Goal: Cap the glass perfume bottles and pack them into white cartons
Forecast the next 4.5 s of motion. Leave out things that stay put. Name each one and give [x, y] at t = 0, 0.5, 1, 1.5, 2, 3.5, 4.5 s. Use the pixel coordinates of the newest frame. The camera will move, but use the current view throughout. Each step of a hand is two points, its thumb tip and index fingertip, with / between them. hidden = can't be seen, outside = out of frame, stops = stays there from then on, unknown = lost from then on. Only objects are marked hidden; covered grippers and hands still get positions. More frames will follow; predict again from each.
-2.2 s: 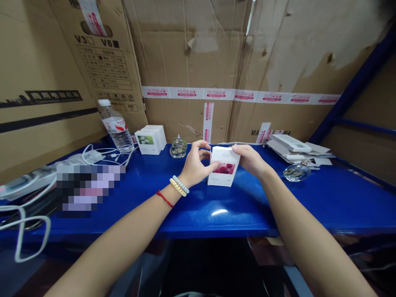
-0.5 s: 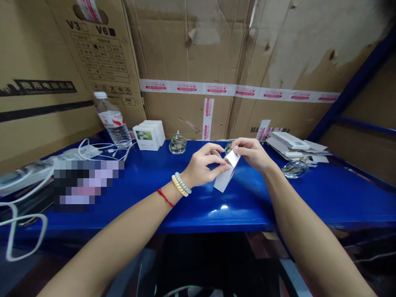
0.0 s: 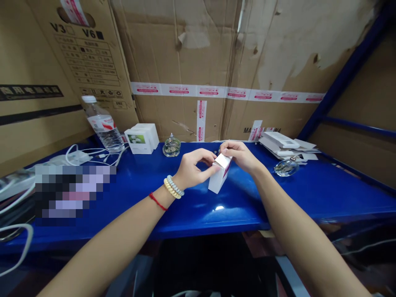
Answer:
white carton with pink flower picture: [220, 173] [219, 173] [219, 174] [222, 169] [221, 166] [195, 161] [135, 158]
left hand: [219, 167]/[215, 163] [216, 162]/[214, 163] [219, 175]/[218, 164] [223, 172]/[219, 162] [219, 172]/[212, 146] [191, 166]/[195, 146] [145, 157]/[123, 141]
right hand: [222, 153]/[223, 153] [221, 153]/[222, 154] [219, 156]/[219, 156] [220, 144]/[221, 151] [229, 165]/[216, 144] [200, 168]/[200, 158] [201, 180]/[200, 172]

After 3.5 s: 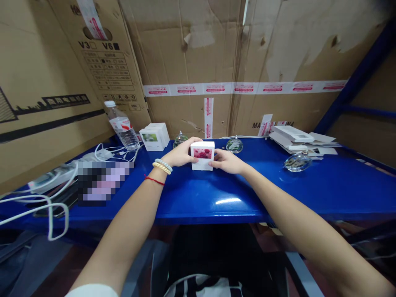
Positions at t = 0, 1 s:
white carton with pink flower picture: [202, 156] [149, 154]
left hand: [198, 160]/[202, 142] [157, 153]/[138, 139]
right hand: [207, 163]/[207, 154] [208, 174]/[207, 167]

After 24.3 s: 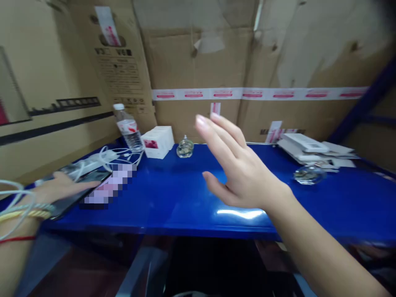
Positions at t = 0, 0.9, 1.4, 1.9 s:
right hand: [211, 174]/[189, 129] [273, 202]/[272, 172] [248, 146]/[257, 135] [239, 158]/[241, 148]

